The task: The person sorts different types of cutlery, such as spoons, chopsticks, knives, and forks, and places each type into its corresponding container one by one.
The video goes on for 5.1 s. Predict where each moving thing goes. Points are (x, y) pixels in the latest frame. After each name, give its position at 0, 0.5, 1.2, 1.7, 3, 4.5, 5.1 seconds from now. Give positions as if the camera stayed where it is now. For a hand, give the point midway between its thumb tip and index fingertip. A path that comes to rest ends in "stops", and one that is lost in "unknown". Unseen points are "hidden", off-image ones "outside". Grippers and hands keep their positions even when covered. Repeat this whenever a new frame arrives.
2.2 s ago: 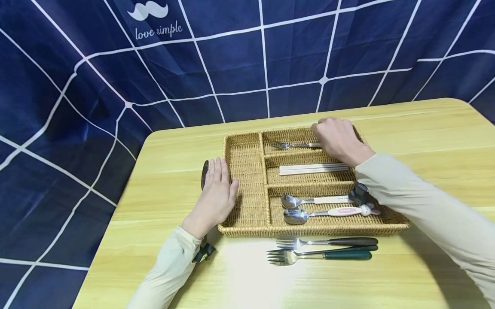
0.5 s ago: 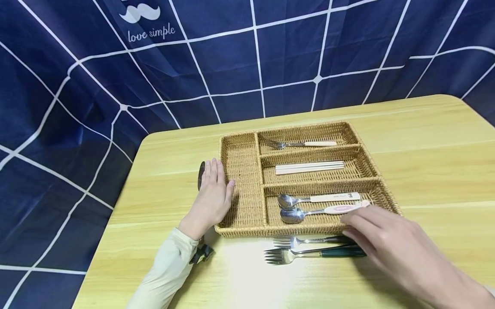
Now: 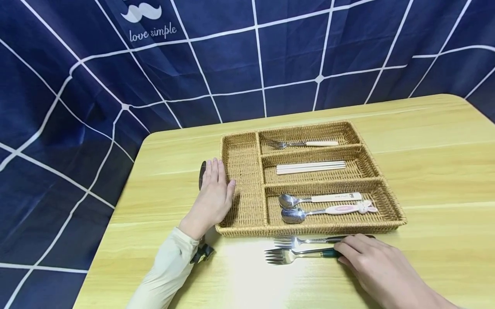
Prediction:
gold fork with green handle: (318, 254) (317, 257) (316, 257) (324, 213) (313, 127) (306, 146) (305, 146)
right hand: (346, 257) (348, 258) (343, 258) (356, 209) (343, 127) (327, 143) (326, 142)

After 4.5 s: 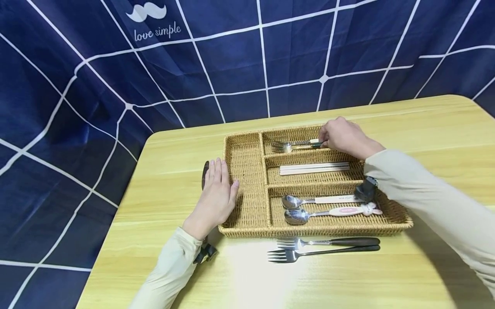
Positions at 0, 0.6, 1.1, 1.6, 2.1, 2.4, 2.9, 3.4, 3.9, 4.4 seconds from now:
black metal fork: (325, 251) (325, 251) (325, 251) (325, 251) (325, 254) (325, 256) (326, 258) (326, 257) (331, 230) (336, 201)
right hand: (331, 144) (331, 142) (344, 160) (348, 245) (347, 258) (342, 258) (343, 261) (347, 259) (357, 233) (359, 203)

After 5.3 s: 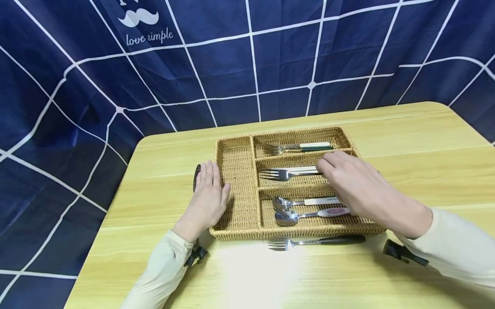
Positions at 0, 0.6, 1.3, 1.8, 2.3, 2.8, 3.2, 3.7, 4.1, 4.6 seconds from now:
black metal fork: (319, 173) (314, 153) (310, 145) (308, 141) (307, 144) (303, 149) stops
right hand: (340, 175) (337, 156) (331, 144) (324, 138) (326, 142) (324, 148) (325, 147) (334, 181) (351, 235) (342, 251)

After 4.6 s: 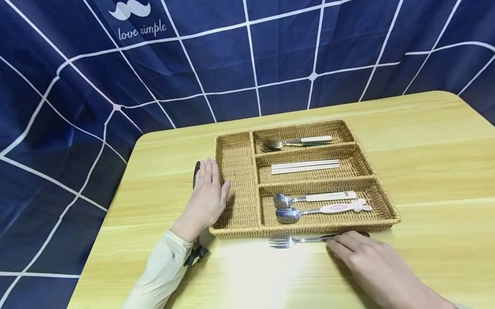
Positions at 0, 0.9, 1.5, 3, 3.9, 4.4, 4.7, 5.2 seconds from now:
silver fork with dark brown handle: (319, 239) (321, 254) (326, 236) (325, 150) (307, 124) (302, 129) (302, 132) (302, 142)
right hand: (346, 250) (343, 256) (346, 232) (352, 153) (327, 124) (317, 127) (316, 127) (318, 133)

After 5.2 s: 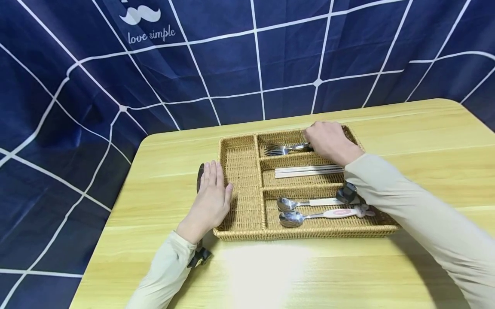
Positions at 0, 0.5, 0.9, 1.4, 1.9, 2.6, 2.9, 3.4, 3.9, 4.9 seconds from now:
metal table knife: (199, 187) (199, 187) (199, 187) (199, 187) (199, 187) (199, 187) (199, 187) (199, 187) (204, 206) (202, 206)
right hand: (323, 138) (330, 140) (333, 139) (354, 139) (374, 141) (381, 154) stops

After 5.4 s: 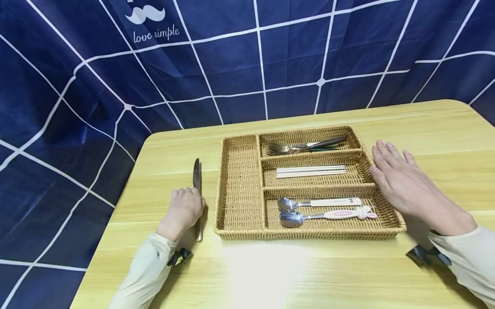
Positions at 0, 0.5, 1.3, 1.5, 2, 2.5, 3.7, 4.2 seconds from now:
metal table knife: (198, 199) (199, 196) (201, 191) (200, 191) (201, 189) (201, 189) (205, 187) (209, 185)
left hand: (204, 201) (206, 197) (210, 193) (209, 192) (209, 190) (209, 190) (211, 188) (215, 186)

